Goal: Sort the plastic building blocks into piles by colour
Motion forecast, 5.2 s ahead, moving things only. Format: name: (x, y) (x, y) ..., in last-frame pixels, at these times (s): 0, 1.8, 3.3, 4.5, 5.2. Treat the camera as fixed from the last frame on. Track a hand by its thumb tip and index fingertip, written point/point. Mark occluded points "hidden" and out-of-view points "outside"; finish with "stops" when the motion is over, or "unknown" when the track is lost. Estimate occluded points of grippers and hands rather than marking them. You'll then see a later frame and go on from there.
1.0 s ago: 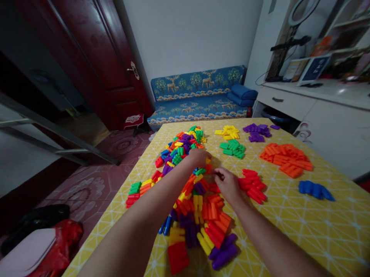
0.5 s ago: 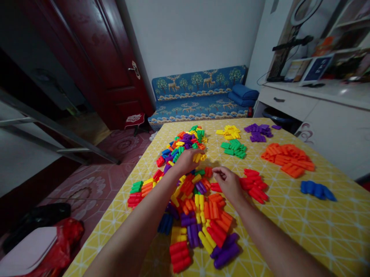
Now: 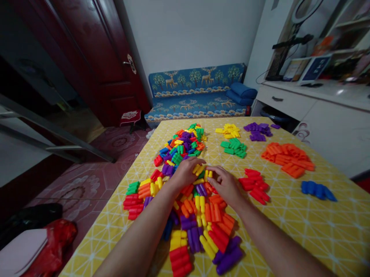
yellow building block: (208, 175) (231, 129) hidden hidden hidden
yellow building block: (198, 169) (191, 157) (226, 126) hidden hidden
left hand: (198, 173)/(207, 164) (190, 162)/(194, 152) (195, 160)/(194, 149) (189, 154)/(191, 152) (206, 146)/(208, 142)
right hand: (211, 178)/(206, 170) (226, 131)/(226, 130) (222, 131)/(225, 124) (193, 175)/(195, 153) (214, 155)/(209, 156)

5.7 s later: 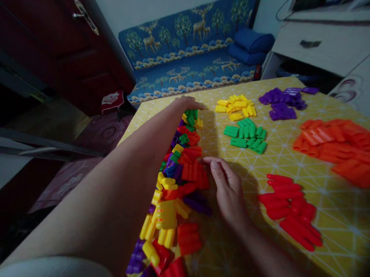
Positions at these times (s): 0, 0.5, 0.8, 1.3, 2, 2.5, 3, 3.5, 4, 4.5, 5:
green building block: hidden hidden hidden hidden hidden hidden (206, 161) (235, 156) hidden hidden hidden
red building block: hidden hidden hidden hidden hidden hidden hidden hidden hidden (179, 147) (185, 159)
right hand: (214, 161)/(204, 160) (215, 161)/(204, 160) (216, 159)/(206, 157) (220, 159)/(210, 157) (218, 159)/(207, 158) (208, 164)/(206, 153) (211, 162)/(213, 157) (231, 161)/(245, 152) (223, 159)/(229, 148) (208, 164)/(206, 156) (203, 167)/(204, 153)

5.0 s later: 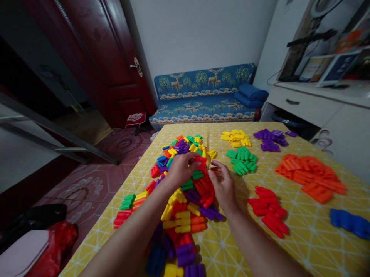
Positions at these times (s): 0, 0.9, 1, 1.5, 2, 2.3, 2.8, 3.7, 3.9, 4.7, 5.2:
red building block: (201, 163) (223, 174) (237, 178) (254, 200) (253, 194) (253, 194) (253, 194) (253, 194) hidden hidden hidden
green building block: hidden (196, 169) (196, 169) (195, 170) (193, 170) (193, 171) (192, 175) (204, 175) (226, 161) (228, 159) (228, 159)
left hand: (198, 162)/(200, 157) (196, 175)/(199, 175) (196, 175)/(199, 175) (196, 176)/(199, 176) (196, 174)/(199, 175) (194, 174)/(198, 167) (191, 180)/(200, 167) (198, 177)/(203, 170) (193, 175)/(199, 167) (192, 181)/(197, 172) (194, 173)/(195, 168)
right hand: (211, 171)/(212, 163) (227, 171)/(227, 169) (239, 174)/(238, 172) (247, 198)/(244, 192) (202, 180)/(204, 169) (205, 180)/(205, 170) (200, 188)/(195, 172) (209, 176)/(210, 171) (225, 168)/(228, 162) (201, 186)/(199, 172) (200, 181)/(201, 173)

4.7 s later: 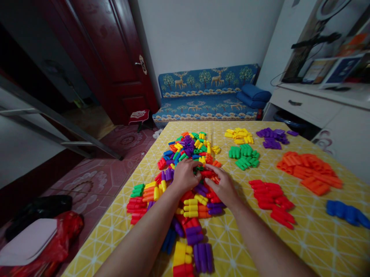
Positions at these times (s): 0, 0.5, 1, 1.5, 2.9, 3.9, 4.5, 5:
green building block: (198, 169) (203, 166) (207, 169) (245, 160) hidden hidden hidden hidden
green building block: hidden hidden hidden hidden (193, 162) (206, 161) (209, 164) (209, 164)
left hand: (198, 173)/(203, 165) (201, 165)/(202, 160) (206, 169)/(205, 167) (199, 162)/(200, 163) (195, 158)/(197, 156) (205, 168)/(204, 157) (207, 168)/(207, 159) (207, 168)/(207, 159)
right hand: (207, 178)/(205, 165) (207, 172)/(207, 165) (210, 172)/(211, 173) (236, 160)/(246, 153) (232, 159)/(235, 159) (206, 167)/(206, 164) (207, 169)/(209, 160) (207, 168)/(208, 161)

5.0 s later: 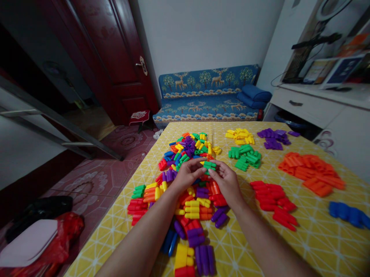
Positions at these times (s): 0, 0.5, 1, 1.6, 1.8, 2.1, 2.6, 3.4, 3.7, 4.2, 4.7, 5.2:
green building block: (210, 165) (239, 159) hidden hidden hidden hidden hidden hidden hidden hidden hidden hidden
red building block: hidden (222, 176) (222, 176) (216, 172) (214, 171) (216, 168) (252, 185) hidden hidden hidden hidden hidden
orange building block: hidden hidden hidden hidden hidden hidden hidden (212, 183) (211, 179) (209, 176) (294, 160) hidden
left hand: (209, 170)/(208, 160) (205, 165)/(205, 158) (197, 162)/(200, 158) (201, 175)/(206, 171) (200, 167)/(204, 161) (202, 165)/(204, 164) (203, 165)/(205, 166) (206, 169)/(203, 178) (208, 171)/(208, 169) stops
right hand: (209, 169)/(210, 162) (236, 161)/(239, 158) (228, 164)/(228, 160) (213, 172)/(212, 169) (217, 167)/(213, 164) (221, 165)/(219, 165) (246, 191)/(245, 176) (208, 188)/(209, 175) (209, 179)/(211, 174) (207, 179)/(209, 175) (298, 162)/(291, 157) (293, 166)/(284, 159)

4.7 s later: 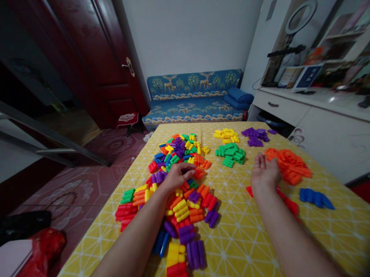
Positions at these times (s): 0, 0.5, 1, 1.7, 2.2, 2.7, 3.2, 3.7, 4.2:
row of blue building blocks: (316, 198) (316, 198) (316, 198) (314, 200) (343, 214) stops
blue building block: hidden hidden hidden hidden hidden hidden hidden (188, 180) (197, 168)
left hand: (195, 172)/(196, 169) (196, 172)/(196, 169) (195, 171)/(196, 169) (195, 171)/(196, 170) (194, 171)/(195, 170) (194, 171)/(196, 170) (190, 167)/(193, 166) (186, 162)/(188, 161) (196, 169)/(196, 165)
right hand: (274, 156)/(269, 152) (271, 160)/(264, 154) (250, 151)/(244, 150) (304, 195)/(305, 191) (266, 209)/(263, 185) (244, 197)/(239, 181) (204, 188)/(201, 177) (189, 193)/(184, 177) (195, 173)/(195, 167)

